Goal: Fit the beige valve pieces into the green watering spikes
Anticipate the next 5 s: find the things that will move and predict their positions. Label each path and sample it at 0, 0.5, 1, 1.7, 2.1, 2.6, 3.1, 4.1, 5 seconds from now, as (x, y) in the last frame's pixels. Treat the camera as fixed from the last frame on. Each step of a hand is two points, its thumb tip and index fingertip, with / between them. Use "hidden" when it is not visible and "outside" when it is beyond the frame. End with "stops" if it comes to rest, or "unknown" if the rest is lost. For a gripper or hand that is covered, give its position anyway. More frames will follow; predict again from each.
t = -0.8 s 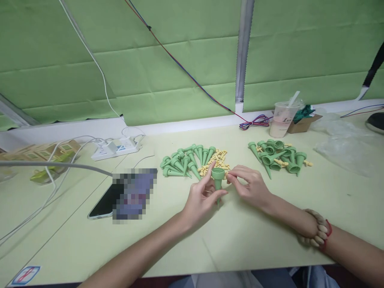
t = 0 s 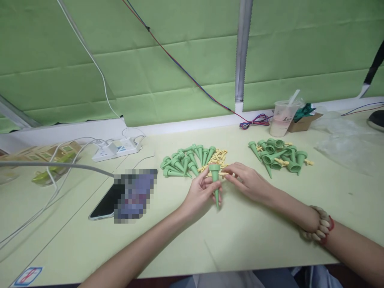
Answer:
green watering spike: (215, 181) (214, 182) (218, 184) (219, 178) (220, 182) (221, 184) (221, 178) (220, 182) (222, 185)
beige valve piece: (223, 174) (222, 174) (225, 181) (226, 182) (226, 175) (226, 178) (227, 177) (226, 174) (228, 177)
left hand: (224, 180)/(219, 165) (218, 176)/(220, 178) (222, 180)/(221, 183) (221, 187)/(215, 164) (226, 181)/(226, 176) (226, 185)/(227, 179) (228, 184)/(219, 162) (226, 182)/(216, 163) (228, 184)/(220, 164)
right hand: (225, 177)/(223, 179) (230, 176)/(222, 175) (232, 184)/(229, 187) (225, 174)/(230, 184) (223, 173)/(230, 181) (226, 177)/(232, 185) (225, 169)/(238, 188) (226, 176)/(230, 185) (226, 176)/(234, 193)

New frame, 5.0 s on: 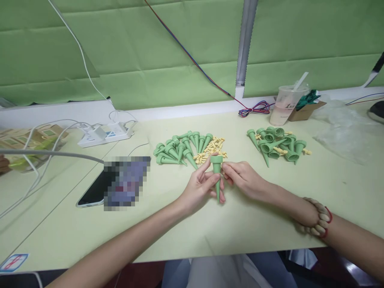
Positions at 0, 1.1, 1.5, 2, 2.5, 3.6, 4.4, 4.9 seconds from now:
green watering spike: (217, 174) (218, 170) (214, 169) (214, 167) (201, 163) (211, 168) (201, 164) (201, 165)
left hand: (223, 174)/(216, 152) (222, 177)/(213, 151) (220, 169)/(213, 150) (221, 171)/(210, 148) (206, 160)/(194, 146) (215, 170)/(207, 151) (204, 160)/(195, 148) (205, 162)/(193, 148)
right hand: (221, 165)/(229, 182) (221, 162)/(234, 177) (221, 165)/(225, 175) (222, 159)/(224, 180) (228, 157)/(219, 152) (217, 171)/(214, 166) (227, 162)/(227, 157) (222, 159)/(220, 154)

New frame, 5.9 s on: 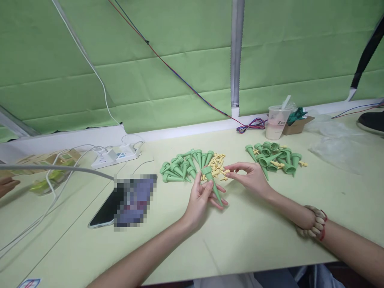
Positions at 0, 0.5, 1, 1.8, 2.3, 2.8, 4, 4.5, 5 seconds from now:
beige valve piece: (226, 171) (220, 178) (224, 182) (226, 170) (227, 181) (226, 177) stops
left hand: (215, 180)/(205, 167) (215, 180)/(204, 166) (221, 187)/(210, 165) (214, 179)/(204, 162) (214, 188)/(213, 167) (214, 187)/(209, 164) (216, 183)/(208, 164) (217, 183)/(210, 164) (217, 185)/(212, 165)
right hand: (225, 173)/(225, 168) (221, 180)/(217, 181) (221, 180)/(225, 192) (226, 172)/(223, 166) (226, 171)/(229, 196) (227, 170)/(230, 190) (223, 177)/(224, 179) (223, 178)/(225, 184) (225, 171)/(231, 190)

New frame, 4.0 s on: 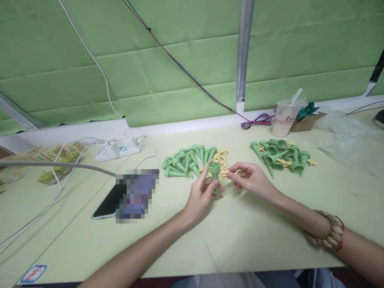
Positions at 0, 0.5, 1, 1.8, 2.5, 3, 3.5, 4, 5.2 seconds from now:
green watering spike: (215, 174) (217, 175) (220, 174) (217, 179) (228, 180) (226, 176) (277, 138) (266, 148) (254, 153)
beige valve piece: (225, 173) (226, 174) (227, 174) (225, 174) (233, 188) hidden hidden hidden hidden
left hand: (218, 180)/(210, 160) (219, 180)/(212, 160) (220, 182)/(215, 161) (219, 180)/(218, 168) (218, 189)/(225, 171) (219, 185)/(221, 176) (215, 182)/(214, 167) (213, 181)/(218, 173) (185, 160)/(180, 152)
right hand: (226, 173)/(227, 175) (226, 175)/(228, 181) (229, 168)/(234, 187) (227, 175)/(231, 184) (228, 171)/(238, 192) (226, 175)/(216, 167) (267, 135)/(271, 131) (260, 144)/(262, 141) (234, 167)/(230, 157)

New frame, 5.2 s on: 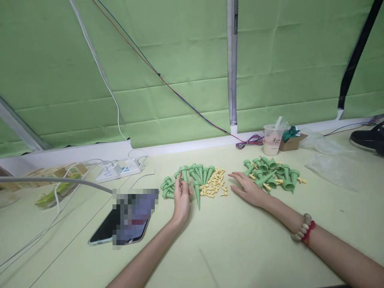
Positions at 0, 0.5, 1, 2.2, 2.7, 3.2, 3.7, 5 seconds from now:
green watering spike: (185, 177) (224, 193) (215, 191) (214, 192) (215, 193) (214, 192) (211, 192) (208, 194)
beige valve piece: hidden hidden hidden hidden hidden (222, 202) (225, 200) (225, 185)
left hand: (186, 179)/(182, 172) (220, 199)/(222, 188) (217, 198)/(219, 191) (216, 196)/(217, 192) (217, 197)/(221, 192) (216, 195)/(218, 191) (211, 187)/(217, 190) (222, 200)/(218, 197)
right hand: (232, 185)/(228, 176) (224, 203)/(218, 193) (225, 199)/(217, 193) (225, 191)/(224, 191) (223, 198)/(216, 195) (221, 208)/(218, 206) (224, 203)/(224, 202) (225, 182)/(224, 188)

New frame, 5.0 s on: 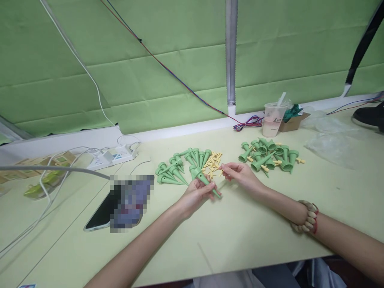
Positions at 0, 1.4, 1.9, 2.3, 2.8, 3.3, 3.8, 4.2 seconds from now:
green watering spike: (202, 178) (209, 179) stops
beige valve piece: (221, 169) (219, 171) (220, 168) (220, 171) (219, 171) (220, 175) (219, 180) (218, 176)
left hand: (217, 184)/(213, 182) (214, 180)/(217, 178) (212, 178)/(218, 177) (213, 179)/(219, 178) (214, 180)/(220, 183) (217, 184)/(217, 190) (216, 186)/(210, 201) (217, 183)/(214, 197)
right hand: (220, 166)/(219, 172) (219, 170)/(218, 173) (220, 168)/(221, 167) (221, 170)/(219, 170) (220, 172)/(219, 171) (219, 175)/(219, 175) (219, 177)/(219, 179) (219, 179)/(216, 177)

